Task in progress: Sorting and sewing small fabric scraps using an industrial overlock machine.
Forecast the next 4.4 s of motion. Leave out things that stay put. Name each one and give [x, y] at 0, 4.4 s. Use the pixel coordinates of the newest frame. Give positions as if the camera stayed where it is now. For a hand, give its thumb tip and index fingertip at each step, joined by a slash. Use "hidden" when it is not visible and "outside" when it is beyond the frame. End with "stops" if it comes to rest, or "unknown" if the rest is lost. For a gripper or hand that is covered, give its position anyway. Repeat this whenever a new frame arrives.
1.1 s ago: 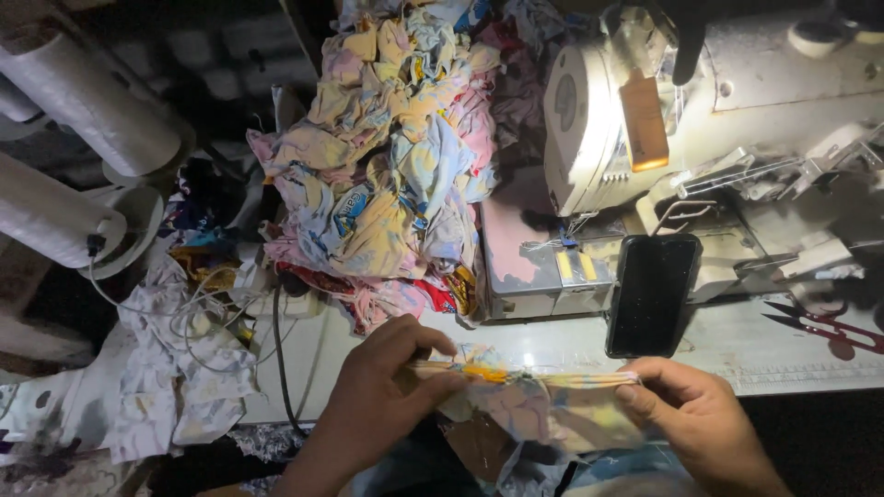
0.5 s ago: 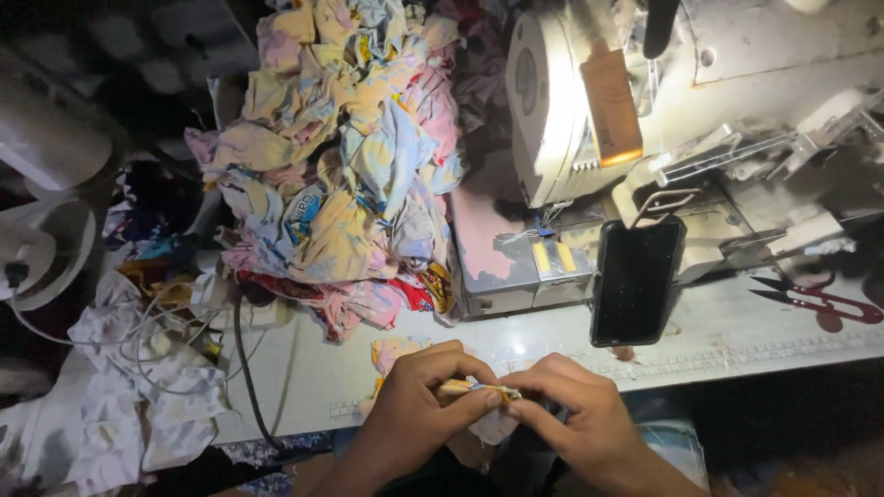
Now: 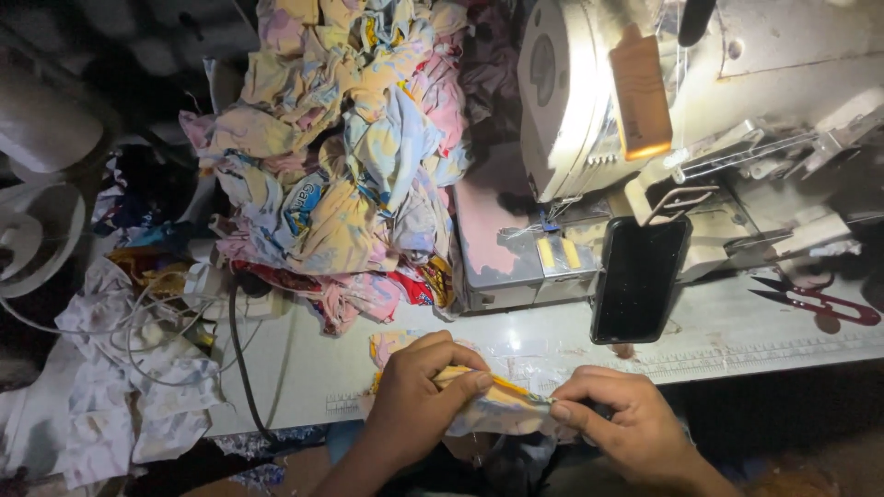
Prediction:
pale yellow printed garment with orange lining: [497, 407] [186, 56]
left hand: [486, 372]/[488, 370] outside
right hand: [554, 405]/[547, 410] [529, 410]/[520, 369]

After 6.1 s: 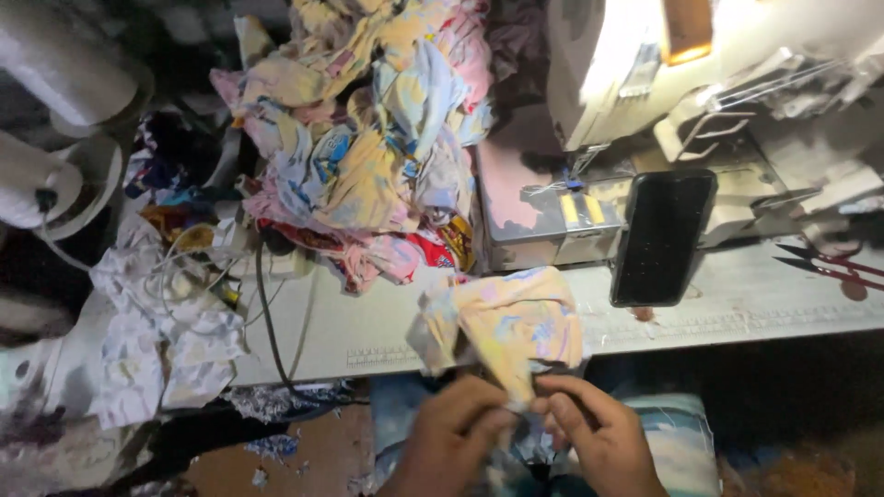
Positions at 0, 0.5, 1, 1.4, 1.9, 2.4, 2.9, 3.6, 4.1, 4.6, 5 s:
pale yellow printed garment with orange lining: [508, 329] [514, 356] [555, 474] [529, 409] [460, 303] [456, 298] [461, 307] [456, 305] [472, 313] [458, 304] [459, 315]
red thread snips: [833, 268] [833, 268] [833, 268] [833, 268] [833, 268] [827, 265] [624, 367] [814, 265] [834, 275] stops
left hand: [501, 410]/[503, 410] [449, 362]/[459, 373] [552, 459]/[598, 457] [433, 411]/[458, 393] [599, 342]/[591, 339] [585, 317]/[585, 322] [593, 316]/[588, 326] [564, 328]/[571, 326] [514, 311]/[518, 310] [550, 324]/[558, 320] [595, 366]/[590, 362]
right hand: [548, 401]/[540, 385] [578, 393]/[572, 379] [598, 477]/[621, 495] [587, 456]/[597, 425] [652, 348]/[647, 336] [821, 281]/[803, 258] [613, 366]/[594, 347] [754, 287]/[766, 265] [579, 380]/[578, 377] [607, 385]/[610, 338] [598, 388]/[592, 359]

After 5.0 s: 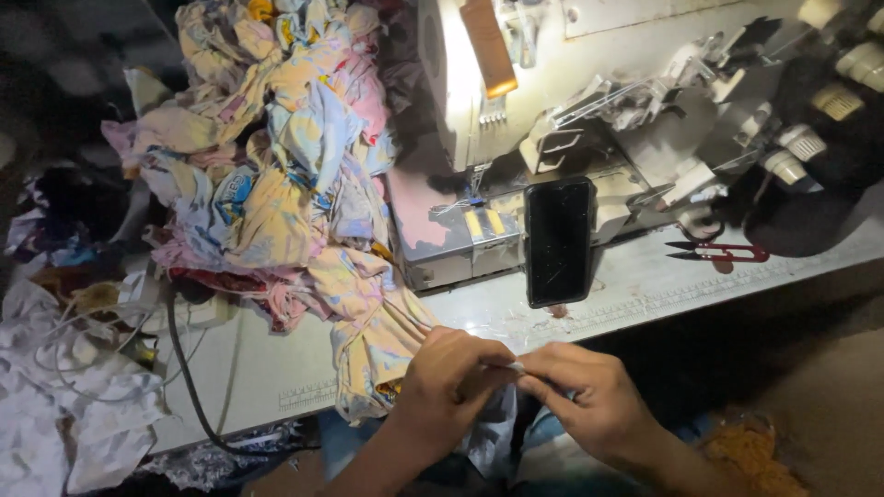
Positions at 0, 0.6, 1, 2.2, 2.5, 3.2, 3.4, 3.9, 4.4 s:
pale yellow printed garment with orange lining: [380, 338] [393, 345] [385, 351] [382, 347] [382, 344] [376, 340] [374, 339] [424, 282] [439, 276]
left hand: [509, 367]/[503, 364] [427, 390]/[440, 396] [429, 426]/[424, 425] [443, 459]/[432, 423] [443, 467]/[430, 417] [444, 453]/[431, 413] [416, 433]/[425, 411] [433, 172]/[423, 185] [454, 186]/[458, 147]
right hand: [519, 387]/[512, 361] [506, 383]/[497, 403] [489, 419]/[492, 438] [485, 453]/[471, 436] [475, 440]/[463, 412] [486, 430]/[472, 403] [486, 408]/[480, 388] [475, 248]/[466, 282] [498, 263]/[490, 278]

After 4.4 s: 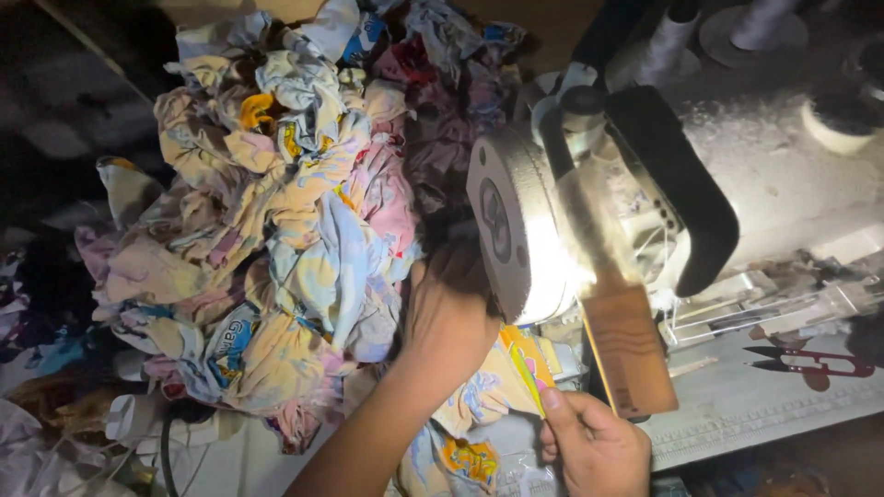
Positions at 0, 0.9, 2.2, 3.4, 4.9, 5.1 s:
pale yellow printed garment with orange lining: [477, 414] [468, 410] [447, 424] [481, 467] [461, 465] outside
left hand: [492, 298]/[499, 254] [491, 279]/[496, 244] [476, 314]/[466, 325] [539, 415]/[501, 405] [516, 393]/[497, 388] [544, 437]/[507, 423]
right hand: [547, 391]/[536, 403] [541, 392]/[542, 372] [543, 369]/[554, 403] [524, 441]/[524, 442] [522, 416]/[517, 410] [520, 450]/[513, 451]

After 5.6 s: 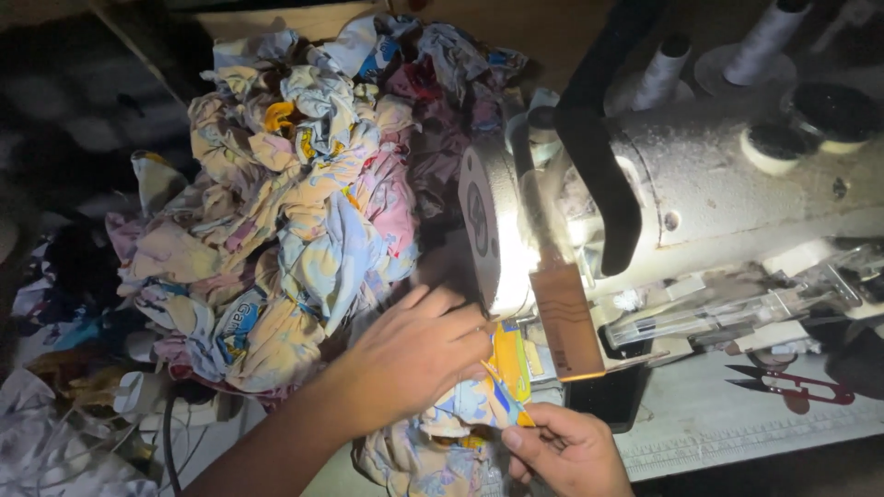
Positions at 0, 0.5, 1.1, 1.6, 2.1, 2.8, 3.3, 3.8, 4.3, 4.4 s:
pale yellow printed garment with orange lining: [449, 421] [470, 443] [500, 372] [497, 357] [493, 354] [464, 452] [458, 449] [469, 429] [462, 434] [450, 448]
red thread snips: [793, 385] [793, 385] [793, 385] [793, 385] [793, 385] [793, 385] [793, 385] [793, 385] [772, 365] [768, 362]
left hand: [488, 373]/[472, 360] [494, 387]/[485, 387] [508, 391]/[486, 406] [535, 385]/[519, 390] [513, 381]/[500, 377] [492, 315]/[482, 324] [485, 300]/[468, 320] [455, 289]/[464, 275] [412, 344]/[410, 335] [410, 371]/[400, 340]
right hand: [507, 439]/[499, 423] [510, 415]/[501, 401] [512, 425]/[507, 402] [528, 410]/[537, 416] [525, 395]/[518, 366] unknown

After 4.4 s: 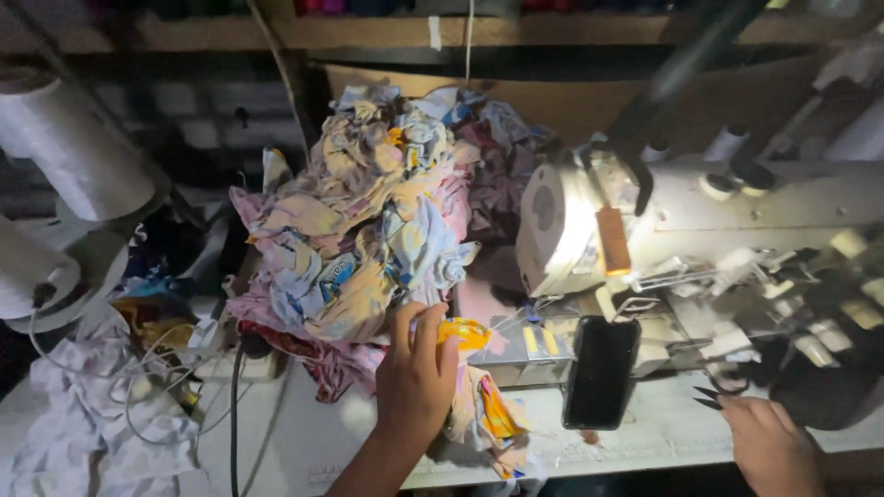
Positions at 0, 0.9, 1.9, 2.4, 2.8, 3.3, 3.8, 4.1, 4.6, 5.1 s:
pale yellow printed garment with orange lining: [477, 403] [473, 418] [504, 425] [510, 421] [507, 437] [511, 423] [491, 420] [461, 405] [390, 436] [433, 446]
red thread snips: [724, 402] [511, 334] [552, 394] [555, 416] [565, 407] [573, 412] [627, 422] [705, 398] [721, 430] [721, 430]
left hand: [450, 340]/[448, 313] [459, 346]/[455, 355] [508, 390]/[507, 388] [518, 400]/[518, 401] [530, 398]/[525, 377] [503, 360]/[508, 373] [491, 390]/[489, 359] [409, 365]/[424, 352] [296, 355]/[300, 337] outside
right hand: [744, 426]/[723, 401] [500, 345]/[502, 329] [536, 395]/[547, 380] [543, 401]/[538, 382] [537, 401]/[520, 413] [553, 410]/[568, 387] [608, 415]/[624, 414] [678, 416]/[683, 401] [460, 489]/[471, 486] [631, 480]/[633, 465]

